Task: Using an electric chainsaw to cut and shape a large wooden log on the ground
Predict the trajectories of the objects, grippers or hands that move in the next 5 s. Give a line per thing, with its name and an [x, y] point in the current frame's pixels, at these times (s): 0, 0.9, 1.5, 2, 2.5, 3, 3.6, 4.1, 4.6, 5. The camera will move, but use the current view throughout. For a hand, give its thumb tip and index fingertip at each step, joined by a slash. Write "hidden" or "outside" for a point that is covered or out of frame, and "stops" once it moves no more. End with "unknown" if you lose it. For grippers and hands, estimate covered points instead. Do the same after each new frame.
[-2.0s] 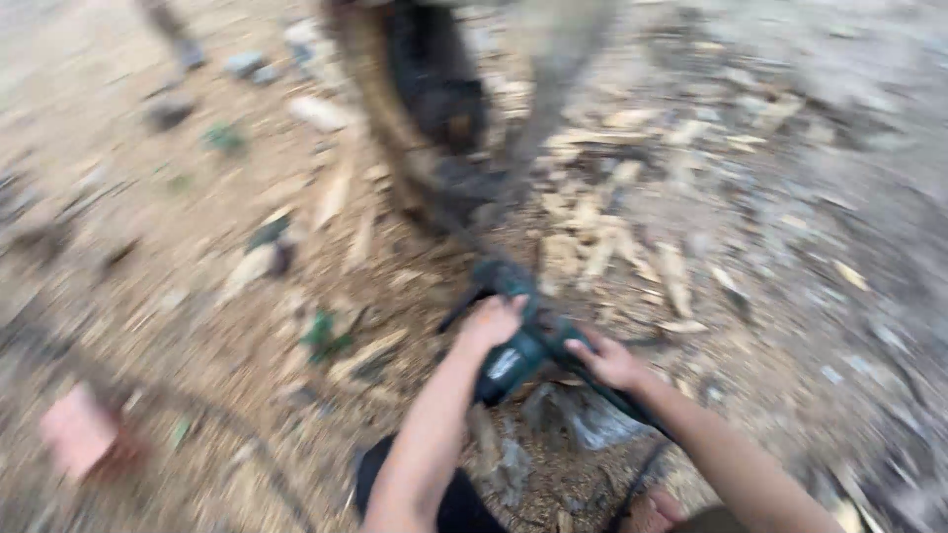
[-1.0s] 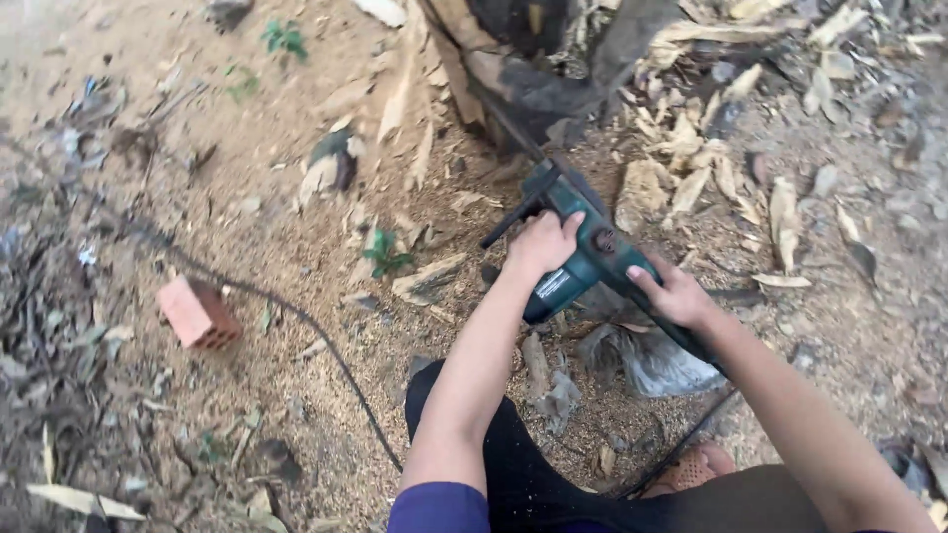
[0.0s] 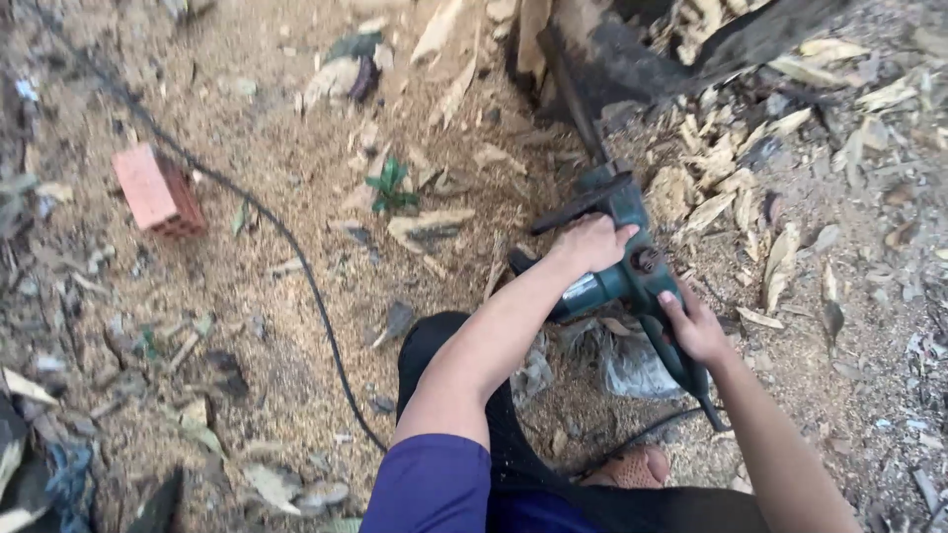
green electric chainsaw: [630, 252] [633, 252] [619, 228] [625, 240] [627, 248] [627, 253] [626, 254] [616, 212] [621, 225] [626, 239]
left hand: [637, 227]/[606, 235] [642, 235]/[606, 244] [621, 201]/[589, 212] [626, 216]/[594, 226] [629, 224]/[599, 235] [629, 231]/[600, 240] [627, 232]/[596, 242] [609, 187]/[580, 199] [619, 203]/[586, 211] [629, 219]/[594, 226]
right hand: [656, 294]/[658, 277] [662, 300]/[660, 286] [652, 271]/[646, 260] [654, 284]/[650, 278] [661, 292]/[652, 295] [662, 298]/[653, 298] [665, 298]/[664, 296] [652, 251]/[641, 259] [657, 268]/[644, 270] [666, 283]/[653, 286]

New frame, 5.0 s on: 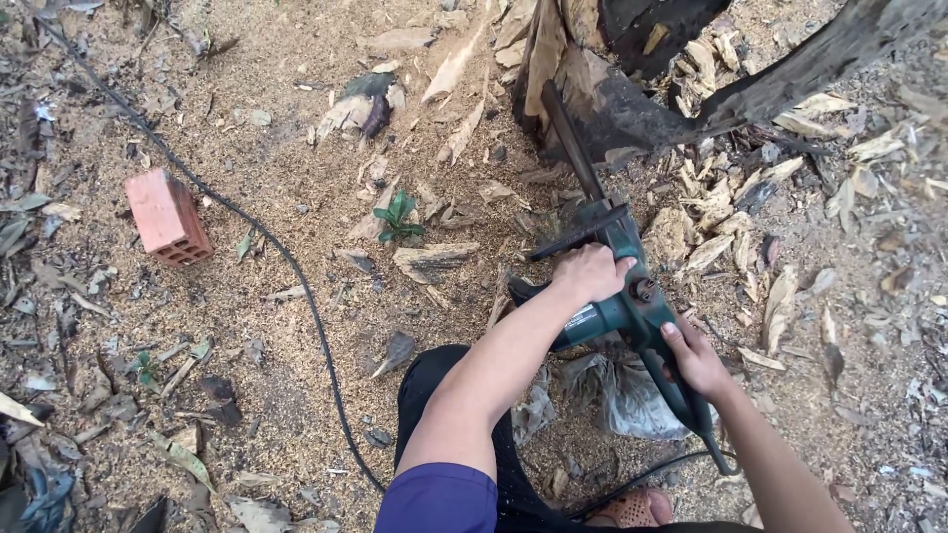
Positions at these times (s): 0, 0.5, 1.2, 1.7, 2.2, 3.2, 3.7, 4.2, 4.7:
green electric chainsaw: [630, 278] [634, 289] [635, 295] [624, 261] [628, 274] [618, 262] [628, 280] [629, 281] [623, 268]
left hand: [633, 259]/[598, 264] [640, 271]/[603, 274] [640, 276]/[606, 283] [629, 249]/[590, 253] [633, 259]/[596, 262] [627, 248]/[590, 253] [640, 266]/[603, 269] [632, 261]/[598, 267] [626, 248]/[591, 254]
right hand: [669, 323]/[656, 325] [674, 335]/[668, 326] [673, 340]/[667, 332] [656, 308]/[644, 314] [670, 319]/[662, 316] [658, 303]/[657, 301] [665, 321]/[670, 317] [661, 325]/[661, 319] [660, 313]/[656, 310]

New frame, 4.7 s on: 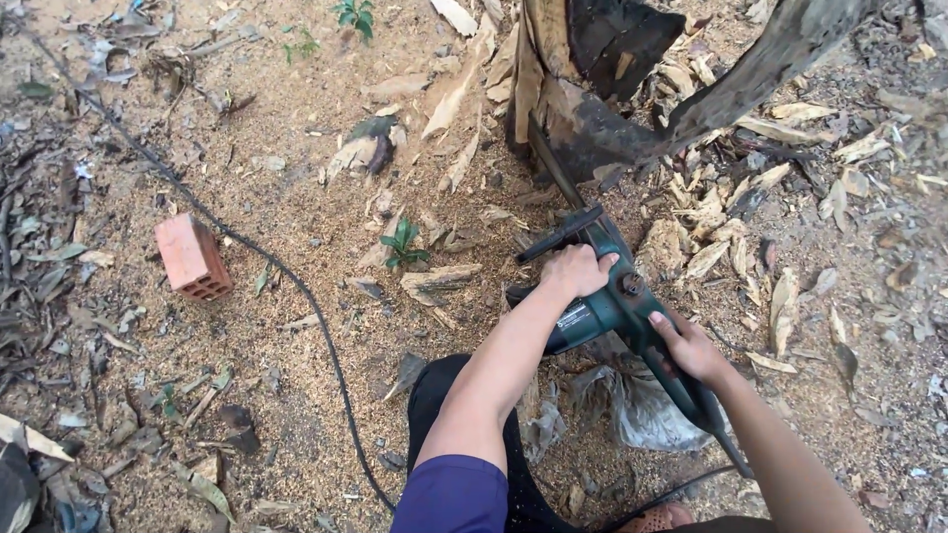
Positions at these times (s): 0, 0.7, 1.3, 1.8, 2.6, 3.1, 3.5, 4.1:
green electric chainsaw: [615, 275] [624, 290] [620, 287] [618, 284] [615, 279] [615, 279] [614, 279] [577, 289]
left hand: [614, 255]/[583, 265] [623, 271]/[592, 279] [616, 269]/[592, 281] [615, 266]/[589, 277] [613, 263]/[589, 273] [613, 262]/[589, 273] [613, 262]/[589, 273] [591, 284]/[563, 293]
right hand: [654, 316]/[653, 315] [668, 331]/[665, 330] [663, 330]/[662, 331] [656, 323]/[656, 328] [656, 317]/[657, 325] [652, 318]/[653, 327] [655, 317]/[657, 323] [648, 328]/[647, 306]

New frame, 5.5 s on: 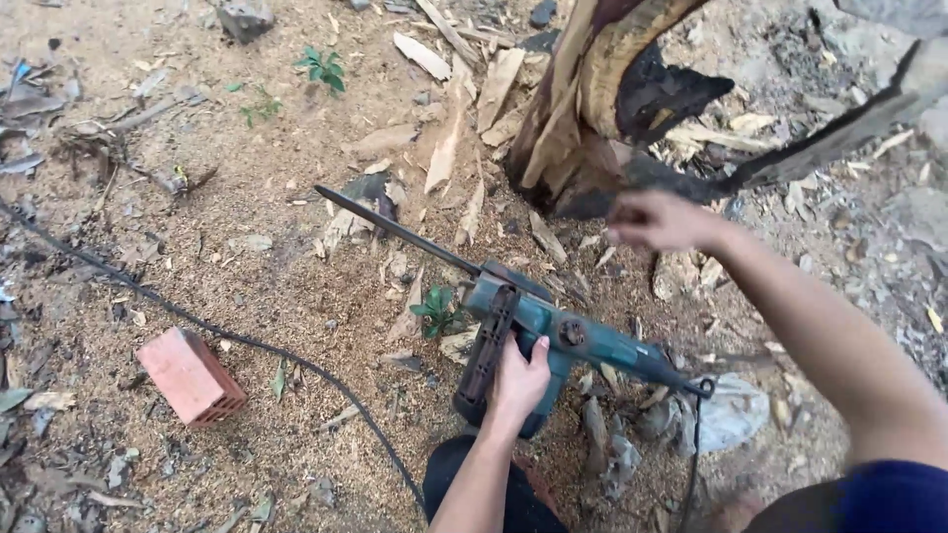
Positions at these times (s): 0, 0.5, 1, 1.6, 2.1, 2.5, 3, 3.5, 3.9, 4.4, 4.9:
green electric chainsaw: [536, 329] [643, 300] [699, 295] [686, 294] [656, 318] [646, 321] [663, 328] [669, 347] [603, 444] outside outside
left hand: [542, 333]/[519, 328] [669, 327]/[634, 299] [730, 319]/[695, 305] [708, 307]/[679, 310] [686, 330]/[657, 329] [680, 337]/[644, 338] [690, 340]/[659, 340] [687, 360]/[653, 357] [624, 486]/[579, 485] outside outside
right hand: [608, 233]/[614, 232] [722, 376]/[693, 364] [759, 376]/[740, 387] [748, 371]/[731, 386] [732, 375]/[729, 396] [719, 373]/[724, 395] [718, 392]/[734, 403] [739, 395]/[736, 379] outside outside/[833, 26] outside/[936, 18]

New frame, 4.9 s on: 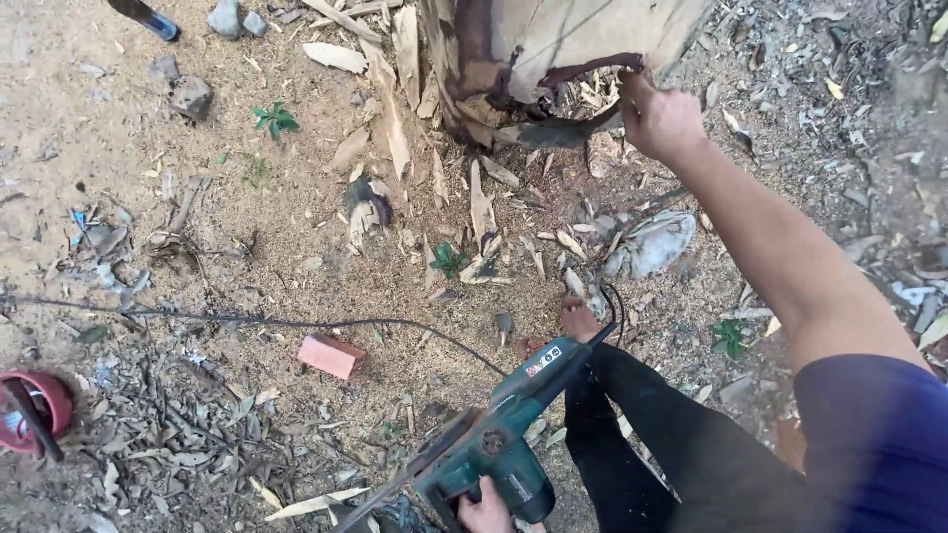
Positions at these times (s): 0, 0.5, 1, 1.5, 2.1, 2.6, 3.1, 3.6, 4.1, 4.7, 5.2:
green electric chainsaw: [481, 449] [517, 415] [611, 425] [695, 388] [696, 366] [695, 362] [691, 356] [636, 424] [448, 451] [229, 288] [77, 104]
left hand: [483, 477]/[475, 478] [522, 437]/[500, 439] [627, 444]/[593, 413] [713, 406]/[677, 385] [712, 380]/[667, 368] [709, 374]/[666, 364] [706, 364]/[661, 352] [637, 442]/[604, 415] [433, 482]/[429, 441] [182, 316]/[197, 294] outside/[10, 111]
right hand: [628, 101]/[627, 84] [637, 384]/[621, 342] [687, 510]/[676, 474] [737, 506]/[713, 513] [734, 469]/[715, 492] [728, 463]/[708, 484] [730, 458]/[708, 480] [693, 513]/[691, 473] outside [460, 504]/[456, 502] [350, 429]/[324, 424]

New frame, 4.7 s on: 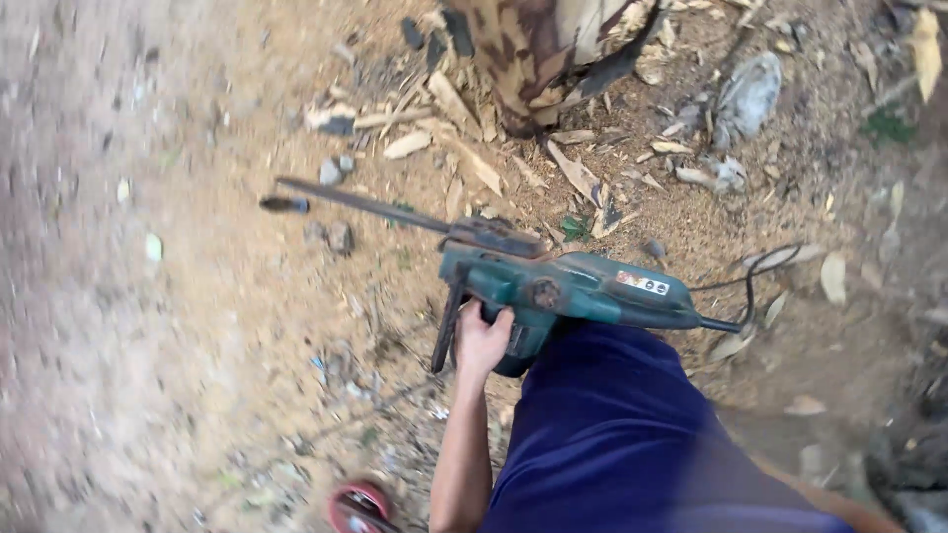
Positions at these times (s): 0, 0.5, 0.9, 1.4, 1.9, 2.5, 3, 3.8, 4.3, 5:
green electric chainsaw: [515, 284] [394, 234] [331, 284] [414, 301] [428, 192] [403, 134] [401, 140] [406, 140] [406, 141] [415, 134]
left hand: [506, 311]/[499, 300] [371, 259]/[369, 259] [297, 291]/[304, 278] [383, 303]/[391, 290] [426, 186]/[413, 175] [401, 124]/[394, 111] [402, 128]/[392, 113] [407, 132]/[396, 118] [408, 124]/[396, 110] [418, 123]/[407, 110]
right hand: [738, 372]/[732, 377] [615, 364]/[591, 375] [427, 450]/[435, 463] [396, 382]/[411, 364] [386, 256]/[379, 264] [340, 181]/[335, 194] [345, 186]/[341, 197] [349, 181]/[340, 195] [351, 184]/[341, 198] [360, 179]/[348, 192]

